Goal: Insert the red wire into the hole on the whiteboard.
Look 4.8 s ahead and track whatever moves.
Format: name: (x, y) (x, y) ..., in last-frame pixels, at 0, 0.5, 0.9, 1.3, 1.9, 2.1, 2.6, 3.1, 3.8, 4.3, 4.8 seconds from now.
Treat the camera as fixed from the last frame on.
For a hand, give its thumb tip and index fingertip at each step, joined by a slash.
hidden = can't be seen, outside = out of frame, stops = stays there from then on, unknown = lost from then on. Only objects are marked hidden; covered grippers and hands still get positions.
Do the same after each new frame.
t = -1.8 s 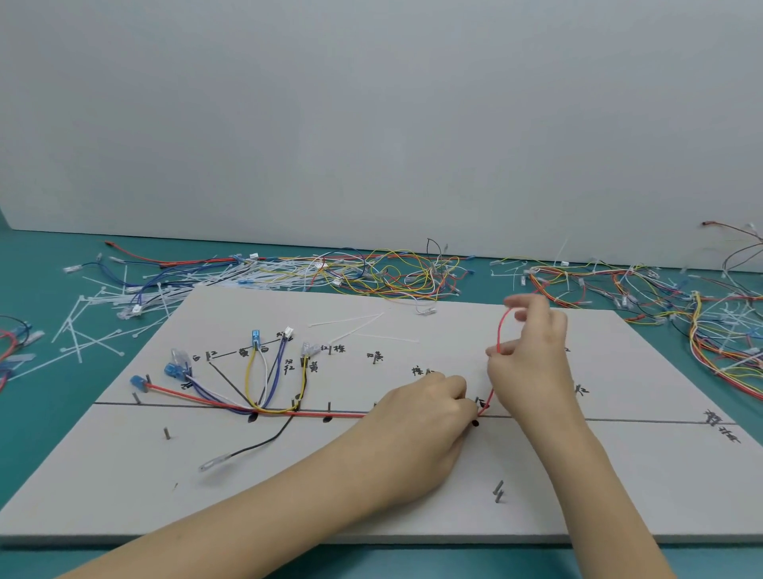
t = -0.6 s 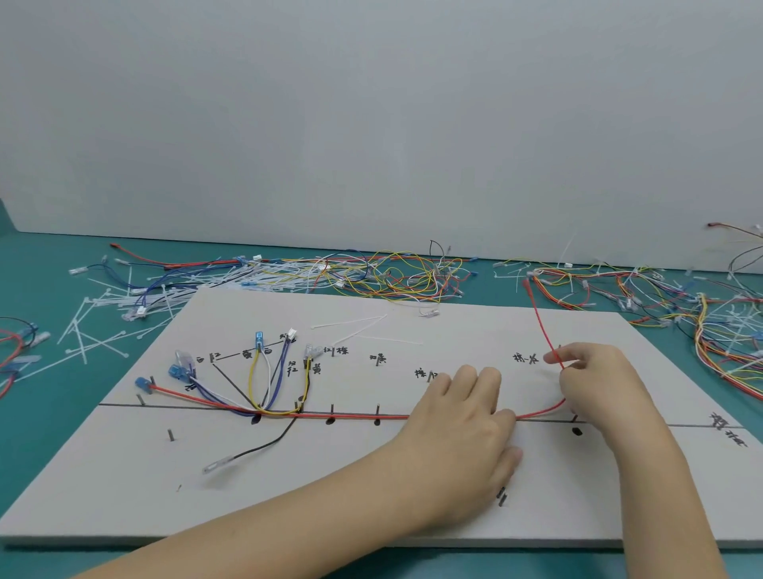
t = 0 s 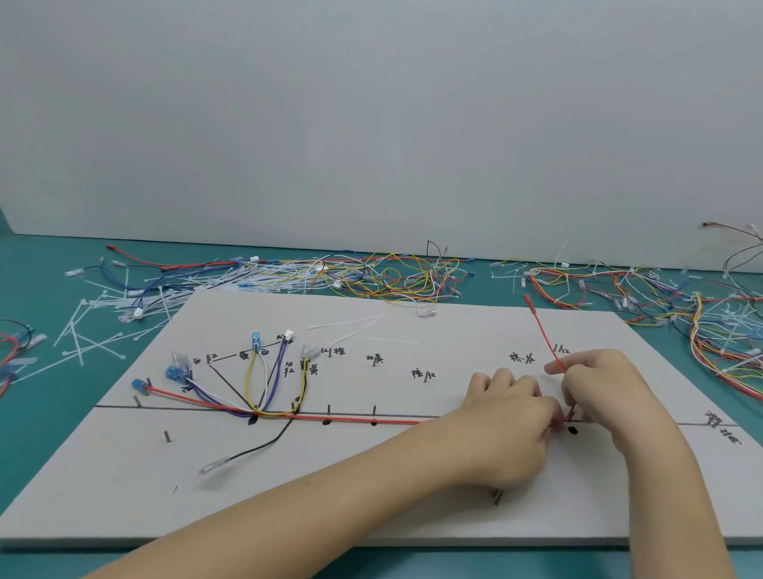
white wiring board: (404, 412) (404, 412) (404, 412) (404, 412) (404, 412) (404, 412) (404, 412) (404, 412) (404, 412) (434, 419) (494, 416)
red wire with red terminal: (387, 421) (387, 422) (387, 421) (387, 421) (388, 421) (388, 421) (390, 423) (479, 427) stops
left hand: (540, 411)/(556, 406) (540, 417)/(568, 408) (551, 425)/(554, 415) (556, 435)/(546, 420) (562, 441)/(547, 417) (561, 441)/(549, 418) (512, 394)/(525, 384) (294, 320)/(273, 328) (271, 333)/(252, 340) (281, 347)/(283, 340) (288, 332)/(299, 329)
right hand: (575, 390)/(543, 374) (581, 391)/(557, 389) (555, 361)/(541, 359) (549, 341)/(541, 338) (558, 343)/(561, 334) (558, 341)/(553, 340) (556, 335)/(556, 332) (426, 355)/(455, 376) (422, 370)/(446, 379) (447, 375)/(470, 387) (497, 373)/(513, 396)

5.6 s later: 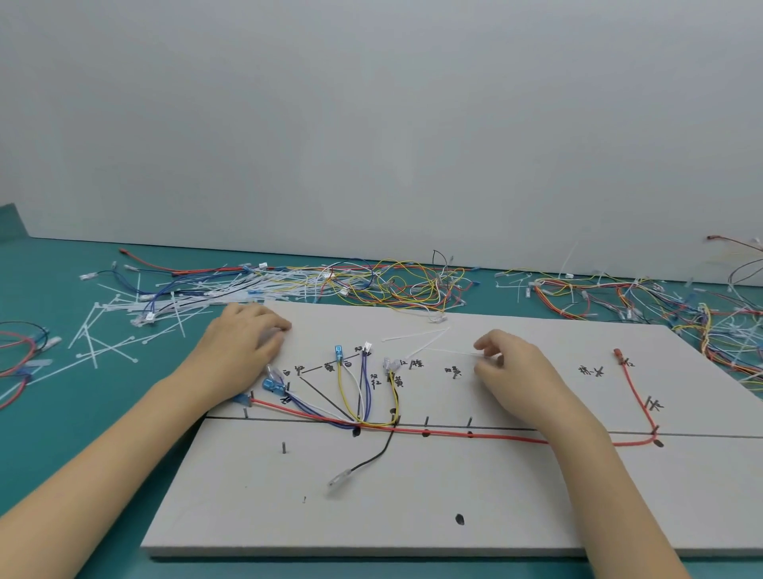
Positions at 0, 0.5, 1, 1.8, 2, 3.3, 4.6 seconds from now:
tangled bunch of red and gray wires: (21, 362) (21, 362) (21, 362) (21, 362) (21, 362) (21, 362) outside
left hand: (280, 328)/(290, 313) (277, 331)/(289, 311) (275, 332)/(291, 310) (275, 332)/(293, 321) (274, 332)/(292, 321) (278, 327)/(295, 320) (121, 334)/(52, 322)
right hand: (481, 359)/(473, 343) (471, 364)/(467, 334) (461, 365)/(458, 329) (464, 365)/(453, 346) stops

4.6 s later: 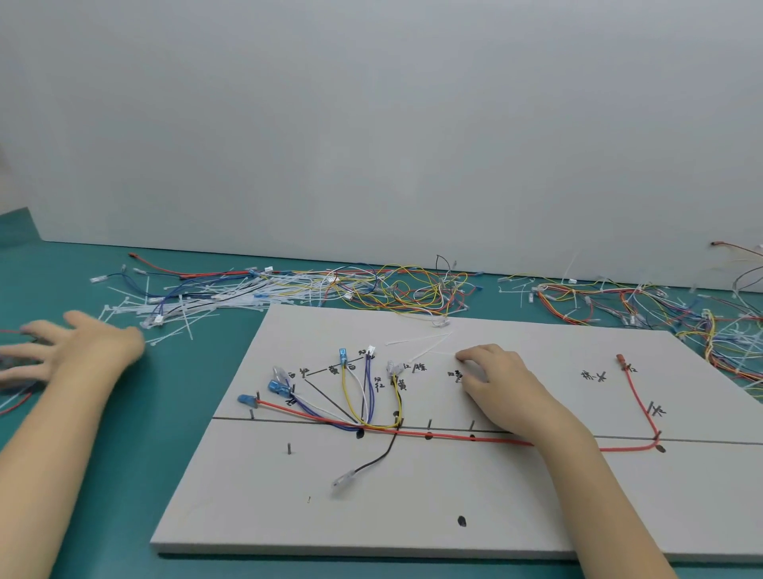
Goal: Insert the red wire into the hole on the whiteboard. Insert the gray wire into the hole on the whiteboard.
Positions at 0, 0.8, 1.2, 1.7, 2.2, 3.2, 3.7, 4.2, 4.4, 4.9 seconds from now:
tangled bunch of red and gray wires: (14, 376) (88, 361) (174, 380) (189, 380) (193, 375) (193, 335) (207, 338) (212, 348) (212, 350) (236, 344)
left hand: (131, 336)/(64, 324) (241, 317)/(274, 309) (358, 341)/(368, 361) (358, 342)/(397, 294) (364, 356)/(411, 314) (218, 301)/(228, 296) (299, 322)/(274, 310) (296, 332)/(312, 313) (281, 325)/(313, 296) (265, 283)/(257, 311)
right hand: (466, 370)/(454, 350) (467, 371)/(455, 350) (412, 330)/(391, 338) (370, 328)/(358, 324) (359, 341)/(350, 341) (463, 286)/(477, 314) (469, 285)/(480, 308) (330, 362)/(343, 364) (380, 332)/(378, 339) (438, 305)/(437, 319)

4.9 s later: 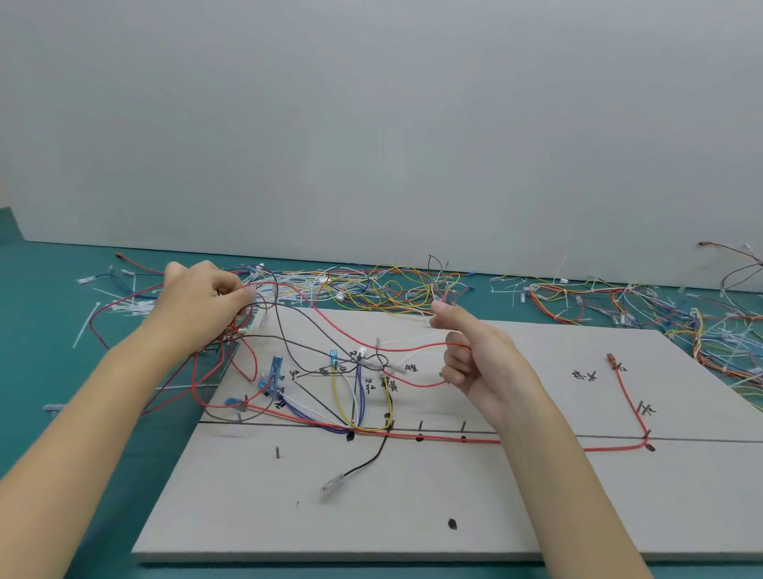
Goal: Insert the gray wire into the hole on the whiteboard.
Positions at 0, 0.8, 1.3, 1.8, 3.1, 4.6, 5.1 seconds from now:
tangled bunch of red and gray wires: (221, 346) (203, 358) (203, 355) (204, 356) (205, 356) (174, 355) (203, 353)
red and gray wire with blue connector: hidden hidden hidden hidden hidden (395, 335) (400, 376)
left hand: (254, 284)/(246, 312) (368, 358)/(380, 352) (367, 338)/(374, 339) (354, 325)/(352, 332) (387, 346)/(389, 322) (281, 295)/(280, 296) (187, 310)/(177, 311)
right hand: (429, 305)/(428, 320) (443, 303)/(440, 290) (378, 347)/(400, 299) (386, 336)/(404, 307) (392, 342)/(406, 325) (497, 291)/(492, 292) (415, 336)/(429, 354)

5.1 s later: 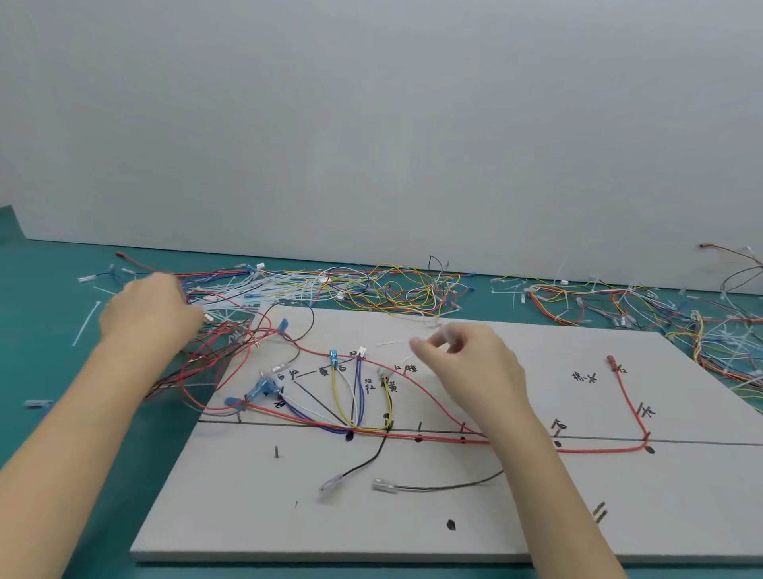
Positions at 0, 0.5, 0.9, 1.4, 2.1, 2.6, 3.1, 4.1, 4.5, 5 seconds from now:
tangled bunch of red and gray wires: (203, 352) (166, 354) (172, 352) (142, 359) (171, 353) (158, 353) (157, 358) (173, 360) (174, 366) (185, 377)
red and gray wire with blue connector: (399, 376) (375, 361) (375, 326) (411, 311) (427, 299) (409, 280) (420, 272) (399, 282) (459, 275) (414, 311)
left hand: (188, 309)/(178, 310) (278, 304)/(295, 296) (304, 332)/(297, 332) (245, 302)/(253, 289) (299, 301)/(284, 313) (280, 315)/(272, 313) (259, 331)/(247, 341) (239, 314)/(244, 318) (224, 315)/(145, 340) (218, 314)/(237, 321)
right hand: (415, 337)/(428, 354) (382, 366)/(391, 371) (386, 331)/(400, 346) (431, 299)/(435, 300) (446, 293)/(421, 301) (440, 279)/(416, 280) (452, 277)/(424, 271) (423, 292)/(396, 285) (506, 273)/(497, 267) (487, 282)/(479, 276)

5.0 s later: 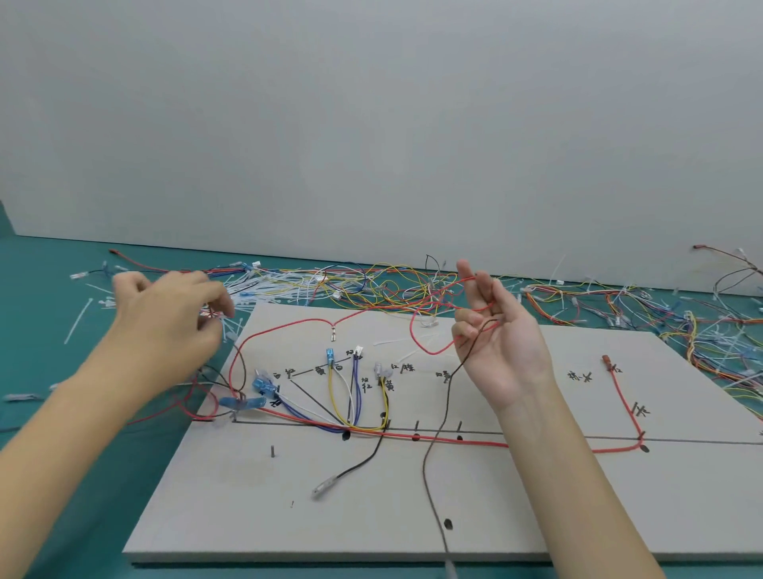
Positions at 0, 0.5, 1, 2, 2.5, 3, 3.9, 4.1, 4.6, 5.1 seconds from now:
tangled bunch of red and gray wires: (179, 376) (169, 382) (138, 382) (152, 387) (128, 369) (135, 372) (129, 348) (135, 348) (136, 367) (149, 379)
red and gray wire with blue connector: (411, 310) (409, 319) (396, 325) (362, 398) (337, 398) (412, 346) (426, 337) (422, 345) (452, 333) (441, 368)
left hand: (213, 312)/(233, 319) (246, 322)/(249, 338) (207, 353)/(171, 353) (262, 302)/(266, 295) (278, 311)/(273, 313) (171, 306)/(154, 341) (264, 304)/(260, 344) (273, 321)/(257, 360) (231, 339)/(189, 355) (216, 339)/(242, 313)
right hand: (484, 281)/(477, 276) (469, 291)/(459, 289) (486, 278)/(472, 293) (315, 338)/(319, 325) (289, 311)/(275, 337) (405, 278)/(390, 283) (458, 281)/(476, 303) (449, 263)/(460, 279) (506, 264)/(508, 265) (445, 278)/(450, 292)

